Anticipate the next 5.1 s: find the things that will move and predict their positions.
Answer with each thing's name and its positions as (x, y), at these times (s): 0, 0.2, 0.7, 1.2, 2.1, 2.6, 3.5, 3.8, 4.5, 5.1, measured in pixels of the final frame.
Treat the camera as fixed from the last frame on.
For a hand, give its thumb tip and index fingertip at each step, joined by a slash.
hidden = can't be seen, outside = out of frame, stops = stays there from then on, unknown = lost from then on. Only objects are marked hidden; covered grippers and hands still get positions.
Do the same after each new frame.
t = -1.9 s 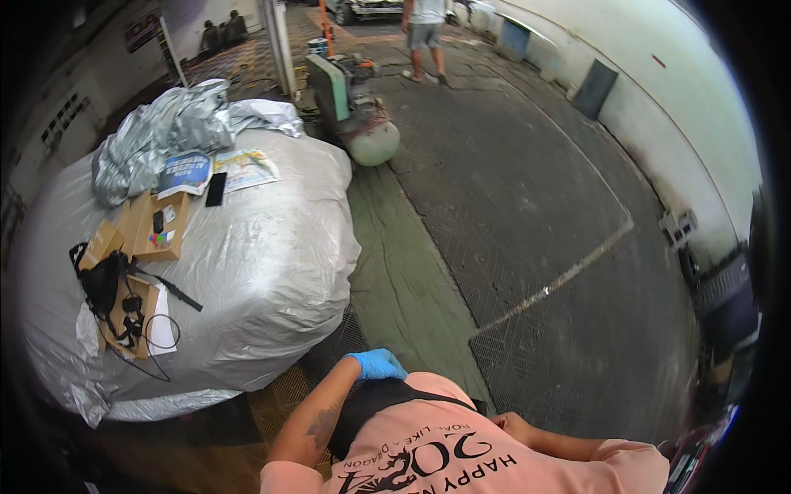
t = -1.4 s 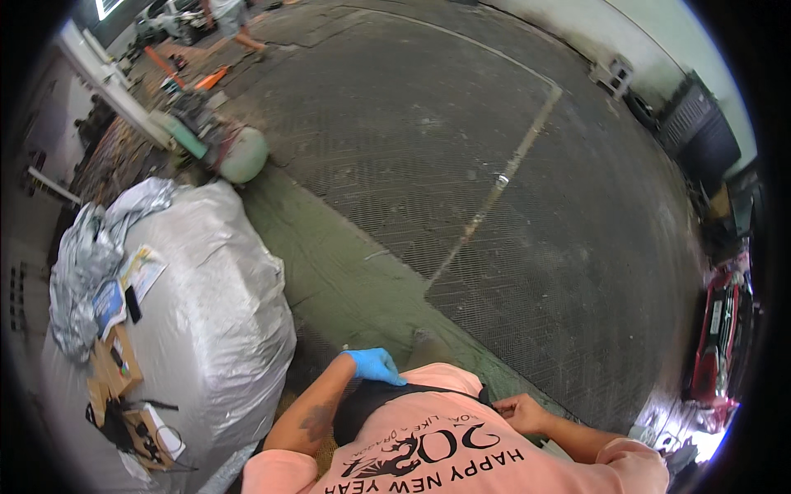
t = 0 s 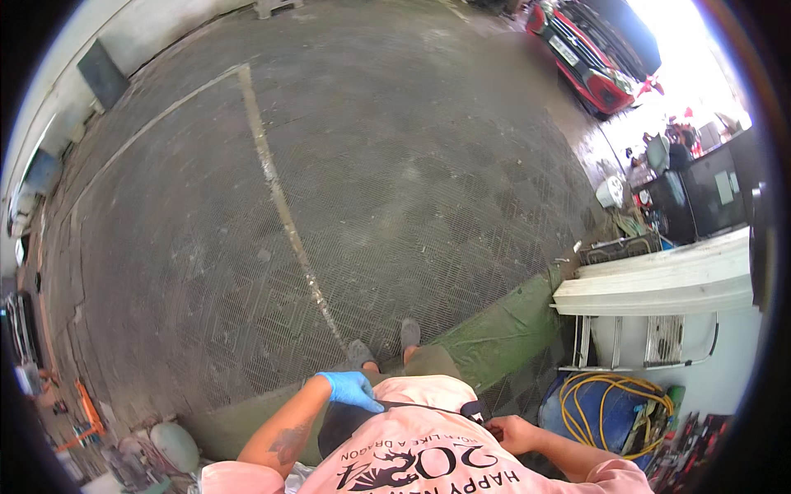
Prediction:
left hand: (382, 412)/(368, 405) (382, 379)/(369, 380) (409, 281)/(403, 287) (468, 185)/(464, 192) (553, 112)/(548, 117) (573, 80)/(568, 82) (565, 39)/(560, 40) (580, 33)/(578, 34) (578, 27)/(579, 27) (595, 44)/(596, 46)
right hand: (483, 448)/(484, 434) (490, 411)/(488, 399) (526, 306)/(515, 297) (563, 217)/(551, 212) (590, 113)/(582, 110) (591, 81)/(584, 80) (596, 52)/(595, 53) (596, 50)/(596, 50) (593, 49)/(594, 51) (598, 43)/(598, 44)

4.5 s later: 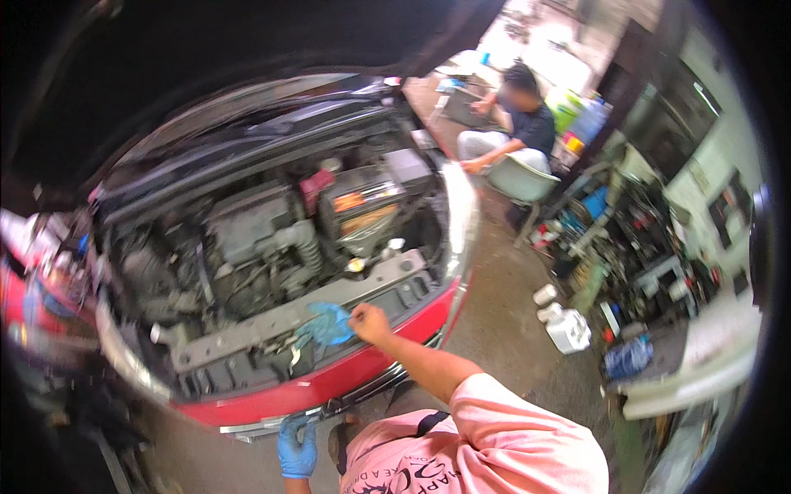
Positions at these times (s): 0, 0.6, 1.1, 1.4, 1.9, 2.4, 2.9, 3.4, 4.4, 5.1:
left hand: (315, 425)/(311, 420) (429, 398)/(434, 392) (518, 365)/(516, 370) (557, 350)/(544, 355) (597, 355)/(587, 357) (603, 423)/(597, 420) (593, 489)/(588, 487) outside unknown
right hand: (355, 322)/(359, 318) (439, 396)/(444, 393) (528, 379)/(525, 374) (561, 360)/(560, 356) (602, 360)/(600, 357) (600, 429)/(599, 426) outside/(586, 493) outside unknown

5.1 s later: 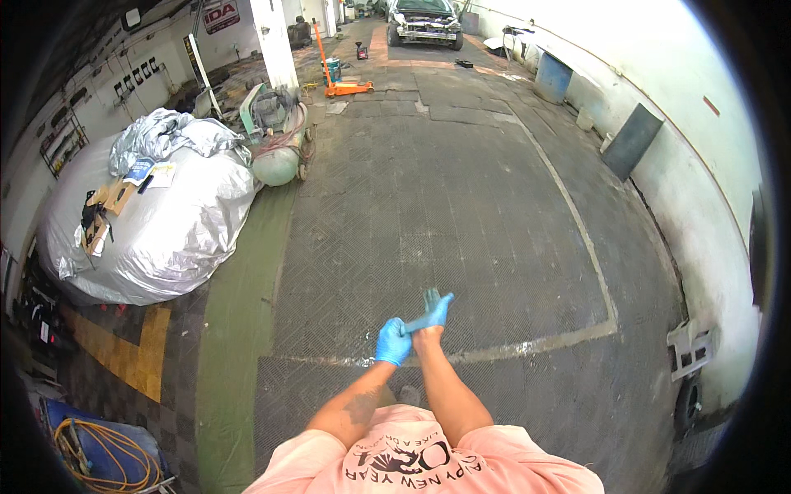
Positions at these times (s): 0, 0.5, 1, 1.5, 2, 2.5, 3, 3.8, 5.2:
left hand: (408, 329)/(404, 333) (408, 203)/(413, 211) (393, 125)/(394, 128) (403, 86)/(402, 88) (403, 62)/(402, 62) (402, 49)/(402, 53) (399, 46)/(397, 48) (391, 29)/(392, 29) (354, 47)/(354, 48)
right hand: (449, 297)/(433, 291) (414, 171)/(401, 187) (392, 142)/(387, 147) (404, 98)/(394, 109) (407, 68)/(397, 81) (401, 56)/(396, 60) (397, 52)/(398, 57) (392, 41)/(393, 44) (356, 49)/(360, 52)

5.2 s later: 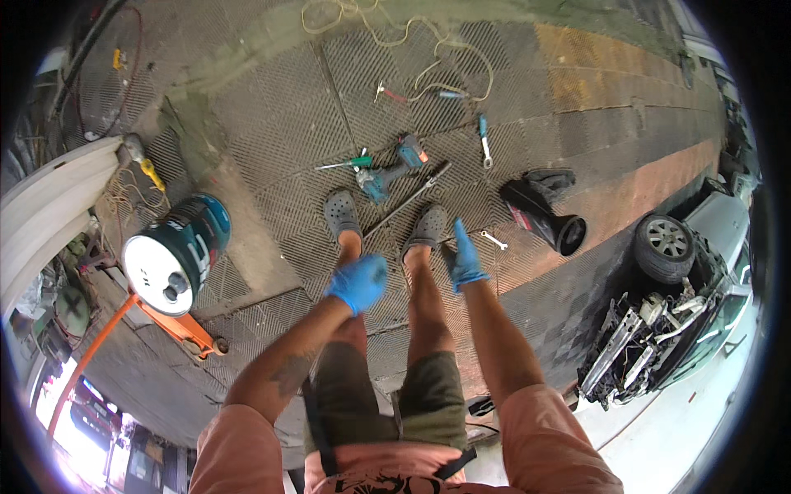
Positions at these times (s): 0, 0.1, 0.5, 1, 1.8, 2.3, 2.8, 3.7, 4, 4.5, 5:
green-handled screwdriver: (349, 163) (349, 163) (354, 163) (354, 147) (292, 279) (360, 428) (323, 464) (237, 461) (222, 459) (183, 450) (157, 442)
blue-handled wrench: (484, 138) (484, 138) (485, 136) (475, 157) (460, 216) (396, 205) (152, 326) (151, 406) (133, 392) (122, 408) (108, 396)
left hand: (386, 273)/(382, 271) (365, 219)/(362, 218) (356, 165)/(352, 156) (362, 154)/(351, 150) (292, 280)/(290, 290) (371, 425)/(375, 426) (316, 459)/(322, 457) (263, 445)/(264, 444) (223, 457)/(223, 457) (194, 440)/(195, 439) (155, 441)/(157, 440)
right hand: (460, 223)/(458, 228) (461, 201)/(472, 209) (482, 158)/(495, 156) (466, 177)/(472, 182) (455, 241)/(456, 244) (422, 216)/(431, 230) (168, 333)/(180, 331) (159, 407)/(160, 406) (143, 396)/(146, 394) (127, 409)/(130, 409) (111, 398)/(114, 397)

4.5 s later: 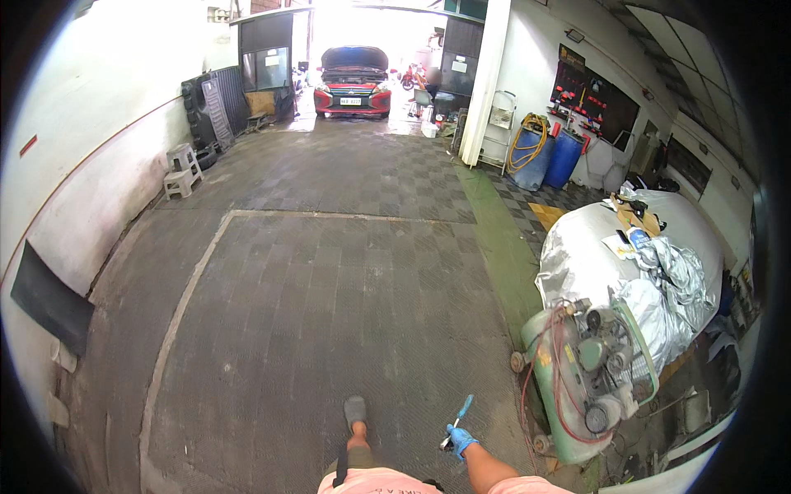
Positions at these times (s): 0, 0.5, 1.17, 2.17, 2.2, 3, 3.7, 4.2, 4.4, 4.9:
green-handled screwdriver: (265, 448) (291, 299) hidden hidden hidden (397, 110) (430, 95) (428, 103) (429, 111) (433, 119)
blue-handled wrench: (460, 416) (463, 334) (452, 224) (451, 164) (451, 162) (441, 119) (432, 94) (430, 104) (430, 113) (434, 121)
left hand: outside (298, 300)/(294, 300) (316, 255)/(316, 259) (367, 164)/(365, 164) (369, 159)/(368, 159) (399, 111)/(399, 111) (432, 94)/(431, 94) (430, 105)/(429, 105) (430, 112)/(430, 112) (434, 121)/(434, 121)
right hand: (449, 427)/(446, 437) (455, 336)/(451, 346) (444, 224)/(439, 227) (446, 163)/(443, 164) (447, 162)/(444, 163) (438, 119)/(437, 122) (432, 93)/(432, 94) (457, 112)/(459, 115) (464, 124)/(467, 126) (473, 145)/(477, 147)

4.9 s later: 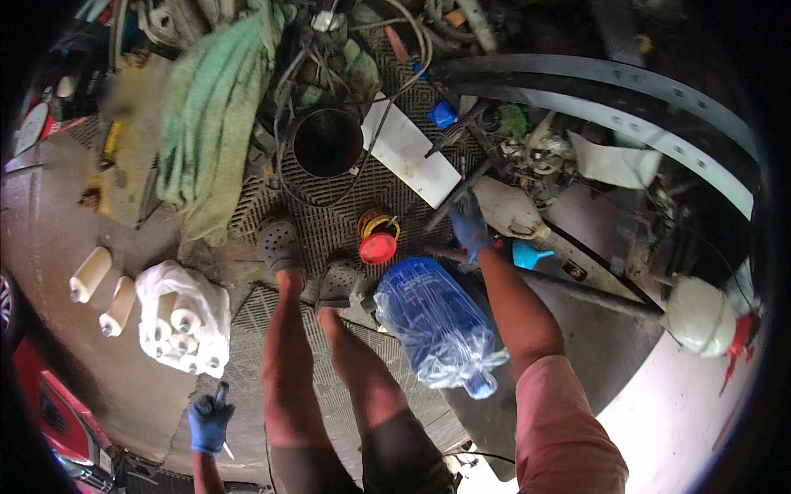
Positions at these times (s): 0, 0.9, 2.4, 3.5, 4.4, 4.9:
green-handled screwdriver: (208, 409) hidden outside hidden hidden hidden
blue-handled wrench: (220, 401) (273, 438) outside hidden hidden hidden
dark blue plastic funnel: (442, 115) (440, 191) hidden hidden outside outside
left hand: (228, 409)/(224, 406) (279, 442)/(273, 448) outside unknown
right hand: (455, 207)/(469, 191) (469, 189)/(462, 194) unknown

